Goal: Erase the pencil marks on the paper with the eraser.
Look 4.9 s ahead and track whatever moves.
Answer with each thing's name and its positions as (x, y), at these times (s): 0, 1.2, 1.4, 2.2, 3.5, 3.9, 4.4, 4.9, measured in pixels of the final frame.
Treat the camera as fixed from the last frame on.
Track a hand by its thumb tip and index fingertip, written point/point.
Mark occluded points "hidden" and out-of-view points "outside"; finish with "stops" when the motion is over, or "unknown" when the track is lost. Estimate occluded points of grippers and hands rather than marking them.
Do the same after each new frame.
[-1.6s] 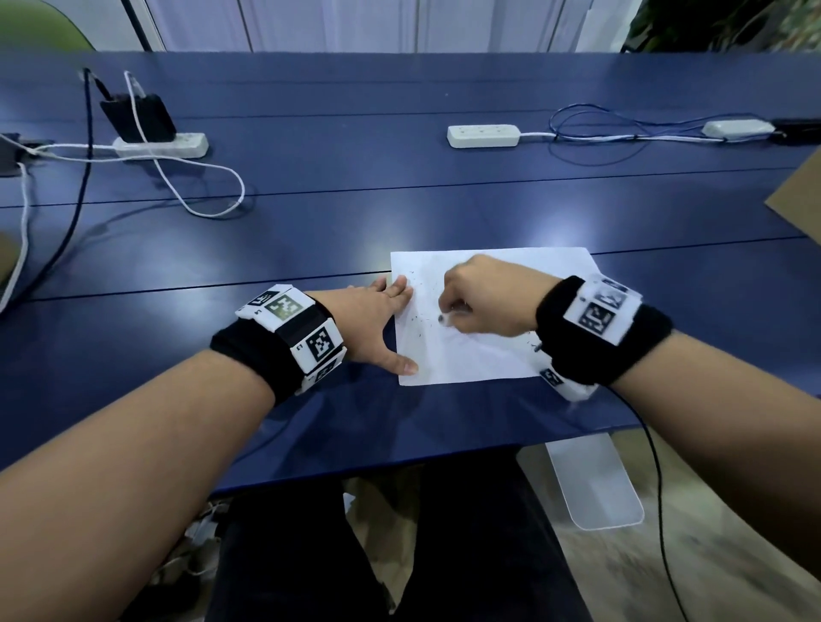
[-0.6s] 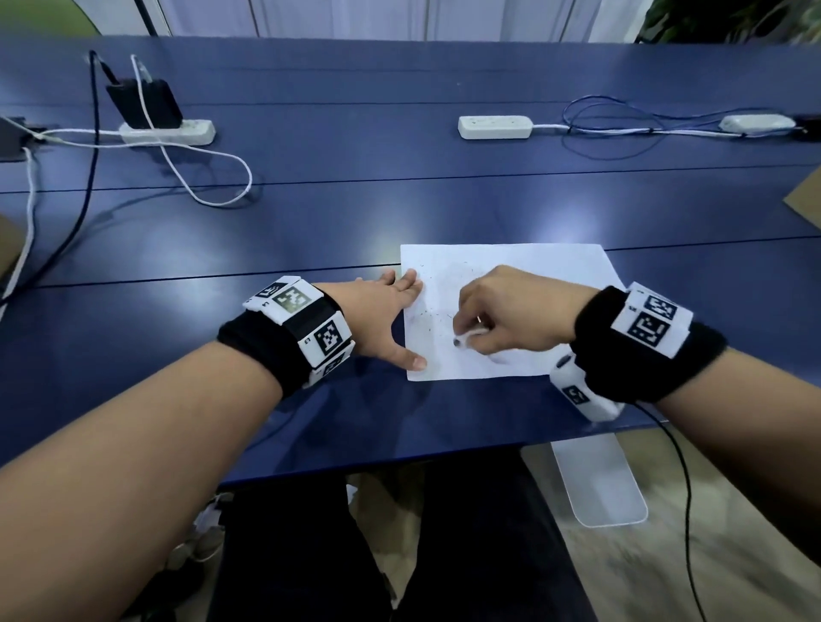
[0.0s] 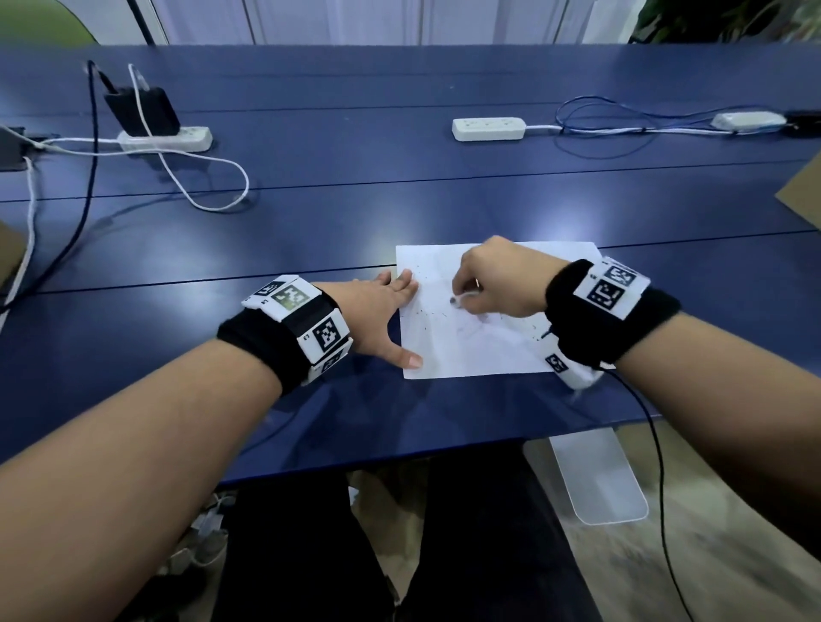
small white eraser: (459, 300) (463, 341) (459, 341) (458, 342) (454, 347) (457, 343) (454, 340) (451, 320)
left hand: (418, 365)/(414, 278) (415, 364)/(413, 278) (440, 362)/(438, 281) (436, 359)/(437, 292) stops
right hand: (462, 301)/(472, 309) (465, 342)/(460, 344) (464, 344)/(456, 344) (468, 347)/(458, 345) (467, 350)/(459, 353) (469, 350)/(461, 349) (464, 344)/(455, 346) (461, 324)/(460, 328)

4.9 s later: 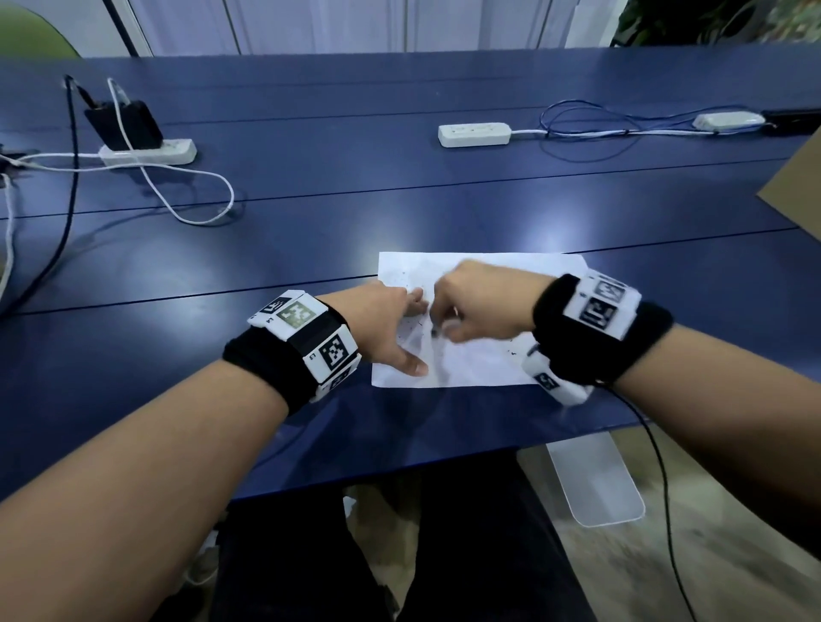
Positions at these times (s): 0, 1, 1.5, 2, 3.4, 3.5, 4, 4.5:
small white eraser: (441, 330) (444, 302) (449, 303) (450, 335) (455, 343) (454, 306) (454, 298) (455, 306)
right hand: (451, 334)/(450, 336) (451, 303)/(452, 304) (454, 307)/(455, 311) (460, 338)/(451, 334) (463, 346)/(453, 343) (457, 312)/(458, 313) (458, 300)/(469, 307) (459, 312)/(461, 315)

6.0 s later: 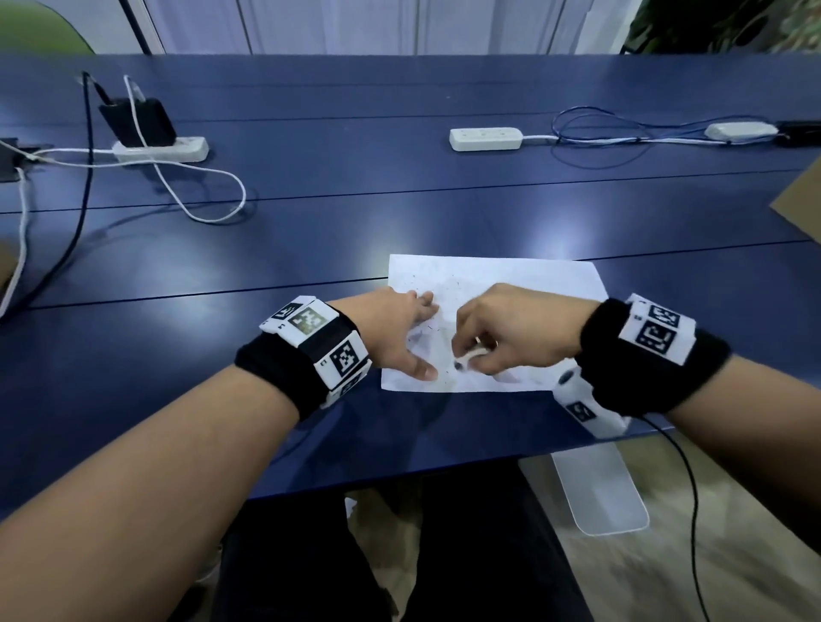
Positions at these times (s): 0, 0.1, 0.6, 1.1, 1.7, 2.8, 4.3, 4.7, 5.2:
white sheet of paper: (498, 323) (498, 323) (498, 323) (498, 323) (477, 346) stops
small white eraser: (467, 360) (465, 317) (459, 324) (490, 306) (446, 316) (438, 304) (433, 344) (438, 325) (440, 345)
left hand: (435, 374)/(436, 302) (435, 374)/(435, 303) (435, 373)/(437, 302) (404, 386)/(412, 309) (420, 390)/(422, 295) stops
right hand: (473, 361)/(462, 359) (469, 318)/(468, 320) (466, 325)/(456, 324) (486, 302)/(492, 306) (449, 316)/(443, 310) (444, 306)/(442, 309) (446, 347)/(438, 350) (450, 328)/(445, 331) (455, 349)/(453, 352)

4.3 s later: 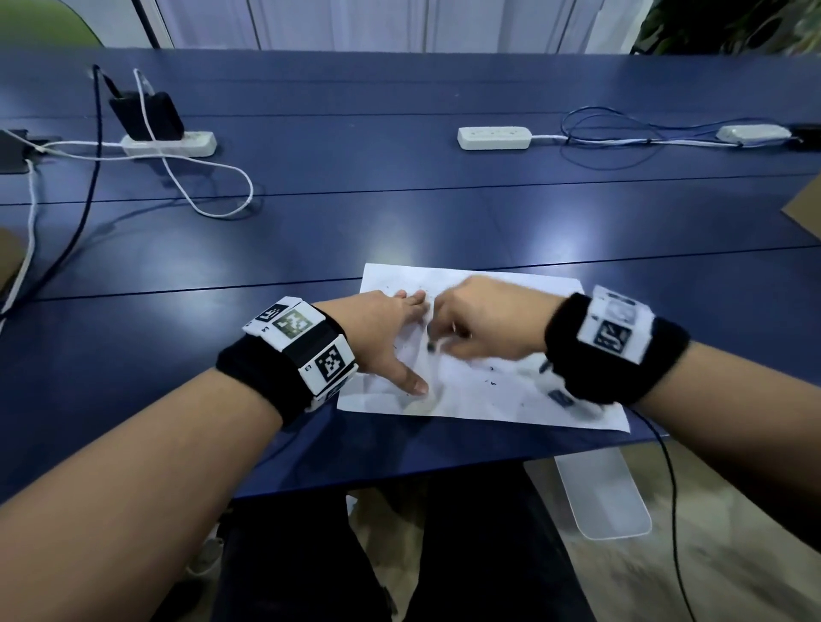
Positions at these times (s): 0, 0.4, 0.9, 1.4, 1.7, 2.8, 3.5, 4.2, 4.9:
small white eraser: (439, 344) (444, 325) (446, 345) (449, 364) (453, 303) (450, 382) (447, 313) (460, 374) (462, 310)
right hand: (452, 347)/(444, 350) (457, 328)/(452, 330) (461, 349)/(460, 352) (464, 366)/(464, 367) (461, 305)/(469, 308) (463, 384)/(464, 383) (454, 317)/(449, 318) (472, 374)/(466, 372) (473, 311)/(475, 319)

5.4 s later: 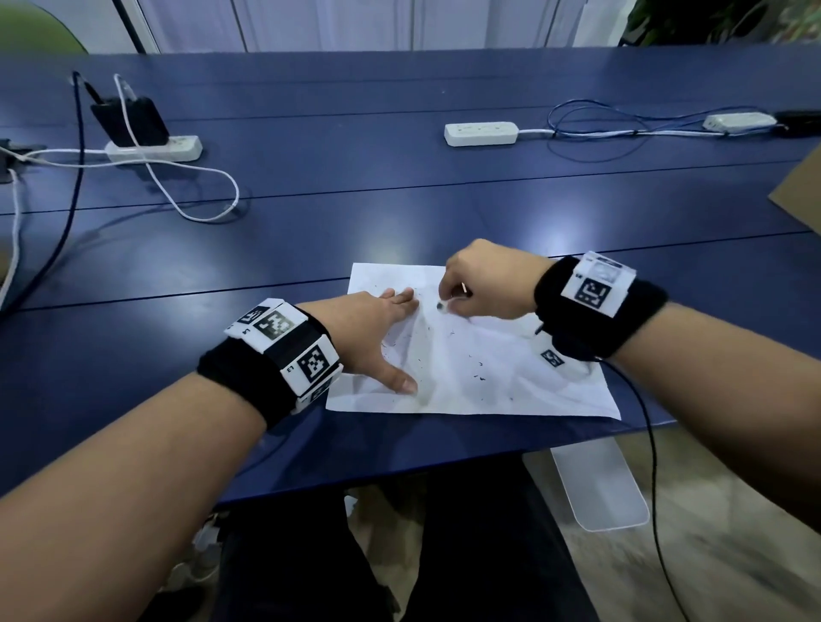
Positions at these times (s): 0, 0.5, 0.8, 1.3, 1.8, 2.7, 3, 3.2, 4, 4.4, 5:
small white eraser: (446, 304) (448, 311) (445, 310) (449, 302) (455, 294) (462, 302) (461, 353) (465, 302) (454, 293) (451, 305) (458, 324)
right hand: (453, 305)/(462, 314) (455, 314)/(456, 320) (453, 311)/(463, 317) (453, 303)/(457, 307) (463, 297)/(473, 303) (469, 301)/(468, 304) (468, 350)/(461, 351) (472, 304)/(473, 307) (459, 294)/(458, 297) (457, 305)/(451, 304) (466, 325)/(461, 328)

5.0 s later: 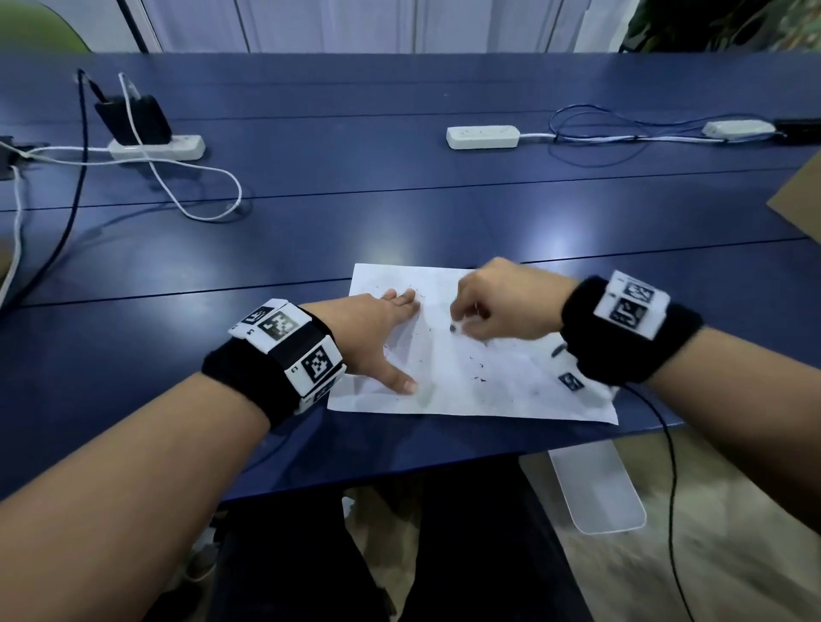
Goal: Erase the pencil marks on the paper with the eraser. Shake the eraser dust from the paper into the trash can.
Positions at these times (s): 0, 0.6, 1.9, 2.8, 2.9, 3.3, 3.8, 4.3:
white sheet of paper: (468, 342) (468, 342) (468, 342) (466, 345) (466, 347) (457, 340) (463, 335) (559, 482)
small white eraser: (459, 326) (451, 360) (579, 277) hidden hidden hidden hidden (633, 291)
left hand: (414, 389)/(419, 292) (414, 389)/(419, 294) (416, 369)/(411, 283) (362, 319)/(333, 326) (384, 332)/(348, 330) (363, 331)/(330, 326) (314, 295)/(312, 297) (403, 450)/(400, 453)
right hand: (468, 327)/(462, 330) (460, 356)/(453, 357) (582, 283)/(588, 285) (566, 298)/(580, 309) (560, 298)/(569, 308) (573, 313)/(580, 313) (567, 304)/(582, 316) (660, 415)/(686, 423)

